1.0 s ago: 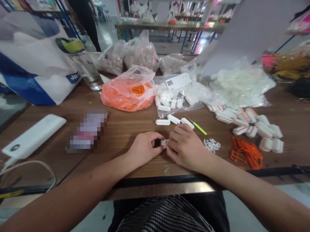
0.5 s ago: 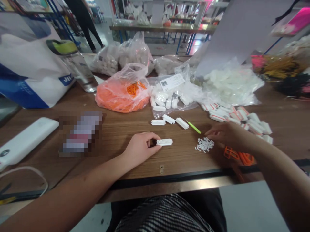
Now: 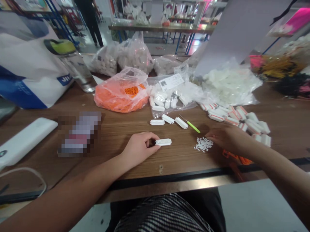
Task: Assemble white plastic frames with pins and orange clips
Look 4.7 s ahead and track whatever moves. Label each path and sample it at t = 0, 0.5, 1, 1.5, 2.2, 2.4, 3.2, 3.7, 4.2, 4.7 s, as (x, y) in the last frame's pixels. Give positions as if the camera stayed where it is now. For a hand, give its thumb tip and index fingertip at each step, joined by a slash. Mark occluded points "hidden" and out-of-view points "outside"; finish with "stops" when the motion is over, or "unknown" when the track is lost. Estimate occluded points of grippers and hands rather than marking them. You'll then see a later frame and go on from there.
right hand: (208, 135)/(207, 140) (168, 142)/(169, 145) (161, 140)/(162, 145) (165, 144)/(159, 145) (202, 134)/(202, 138) unknown

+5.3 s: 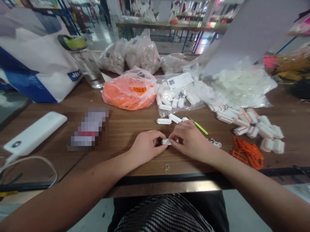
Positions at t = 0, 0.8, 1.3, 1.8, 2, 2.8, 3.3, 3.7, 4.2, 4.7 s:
right hand: (171, 138)/(171, 143) (171, 143)/(172, 147) (216, 135)/(215, 138) (213, 137)/(213, 141) (211, 138)/(212, 142) (176, 141)/(177, 145) (169, 140)/(171, 144) (171, 143)/(170, 146) (208, 136)/(206, 139) (217, 137)/(220, 145)

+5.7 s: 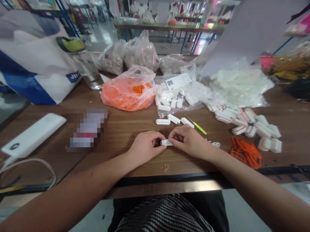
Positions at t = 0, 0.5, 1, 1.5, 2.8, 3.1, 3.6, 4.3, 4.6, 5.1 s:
right hand: (171, 139)/(171, 143) (171, 145)/(173, 148) (208, 137)/(207, 140) (209, 136)/(211, 140) (172, 140)/(172, 144) (172, 145)/(171, 147) (213, 137)/(213, 142) (213, 137)/(215, 141) (213, 139)/(214, 141) (214, 135)/(215, 140)

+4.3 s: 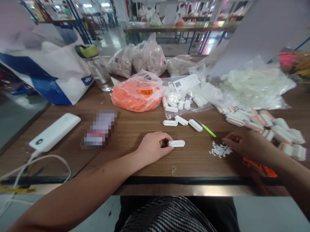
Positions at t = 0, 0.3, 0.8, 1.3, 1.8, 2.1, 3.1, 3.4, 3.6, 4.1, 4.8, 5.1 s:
right hand: (223, 140)/(226, 144) (223, 142)/(224, 144) (225, 138)/(226, 143) (195, 138)/(196, 144) (186, 145)/(188, 150) (190, 142)/(191, 148) (180, 140)/(181, 145) (180, 141)/(180, 145) (183, 143)/(179, 144) (184, 142)/(182, 146) (217, 141)/(216, 146) (219, 139)/(219, 143)

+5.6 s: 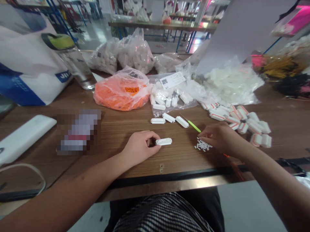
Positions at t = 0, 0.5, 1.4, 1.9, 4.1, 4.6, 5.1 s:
right hand: (201, 136)/(202, 140) (171, 139)/(171, 144) (167, 140)/(167, 145) (171, 142)/(165, 144) unknown

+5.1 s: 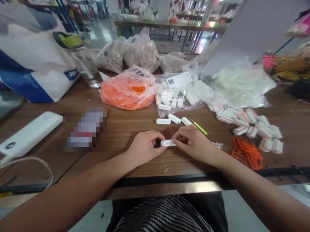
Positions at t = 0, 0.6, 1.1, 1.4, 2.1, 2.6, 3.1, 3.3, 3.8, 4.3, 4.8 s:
right hand: (174, 139)/(174, 144) (174, 143)/(175, 147) (224, 140)/(225, 144) (222, 143)/(225, 150) (179, 139)/(179, 144) (176, 139)/(176, 144) (175, 140)/(173, 144) (178, 141)/(172, 140) (177, 142)/(175, 146) (191, 136)/(188, 141) (208, 136)/(211, 144)

